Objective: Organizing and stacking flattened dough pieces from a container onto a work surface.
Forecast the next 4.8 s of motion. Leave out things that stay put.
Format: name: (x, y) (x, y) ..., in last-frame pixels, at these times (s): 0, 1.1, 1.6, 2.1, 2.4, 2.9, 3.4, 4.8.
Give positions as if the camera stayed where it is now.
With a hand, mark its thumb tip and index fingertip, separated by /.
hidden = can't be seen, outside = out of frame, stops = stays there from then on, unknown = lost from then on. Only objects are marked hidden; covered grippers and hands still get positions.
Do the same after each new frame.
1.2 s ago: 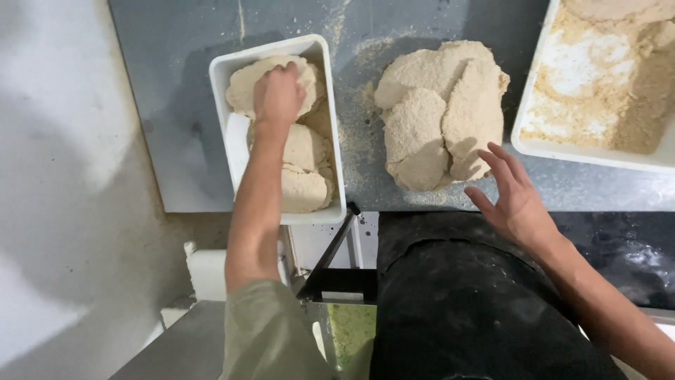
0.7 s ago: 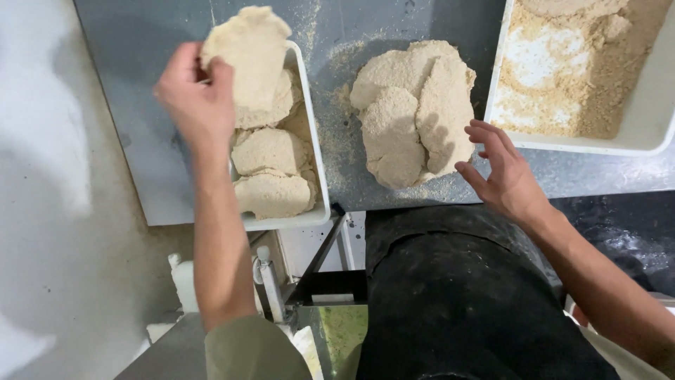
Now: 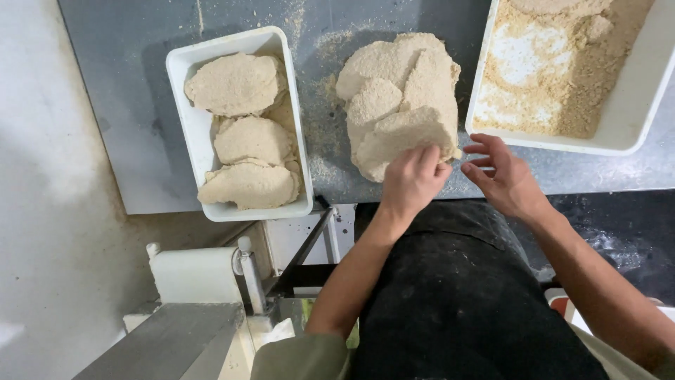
flattened oval dough piece: (406, 137) (397, 157) stops
flattened oval dough piece: (234, 84) (212, 83) (201, 39) (359, 84) (364, 93) (369, 99) stops
flattened oval dough piece: hidden hidden (234, 85) (234, 85) (234, 85) (229, 84) (219, 67) (420, 92)
flattened oval dough piece: (253, 140) (253, 140) (253, 140) (253, 140) (253, 140) (253, 140) (253, 140) (240, 147)
left hand: (432, 157)/(432, 155) (275, 94)/(267, 77) (200, 58)/(199, 38) (354, 112)/(357, 101) (349, 137)/(362, 122) (273, 100)/(258, 78) (182, 57)/(189, 50) (263, 149)/(273, 129)
right hand: (464, 166)/(473, 136) (435, 191)/(434, 157) (441, 187)/(445, 154) (429, 187)/(429, 156) (431, 197)/(427, 166) (444, 200)/(442, 167) (448, 189)/(448, 155) (426, 173)/(426, 137)

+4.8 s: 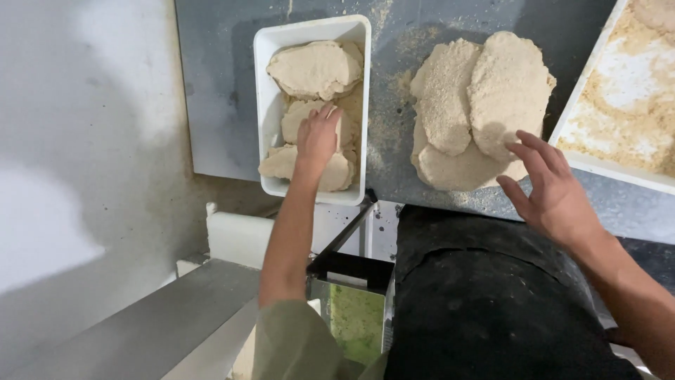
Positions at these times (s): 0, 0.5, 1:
flattened oval dough piece: (308, 123) (330, 124) (376, 142)
left hand: (329, 129)/(342, 111) (316, 125)/(318, 123) (359, 152)/(350, 138)
right hand: (499, 181)/(508, 142) (525, 199)/(532, 165) (546, 192)/(552, 162)

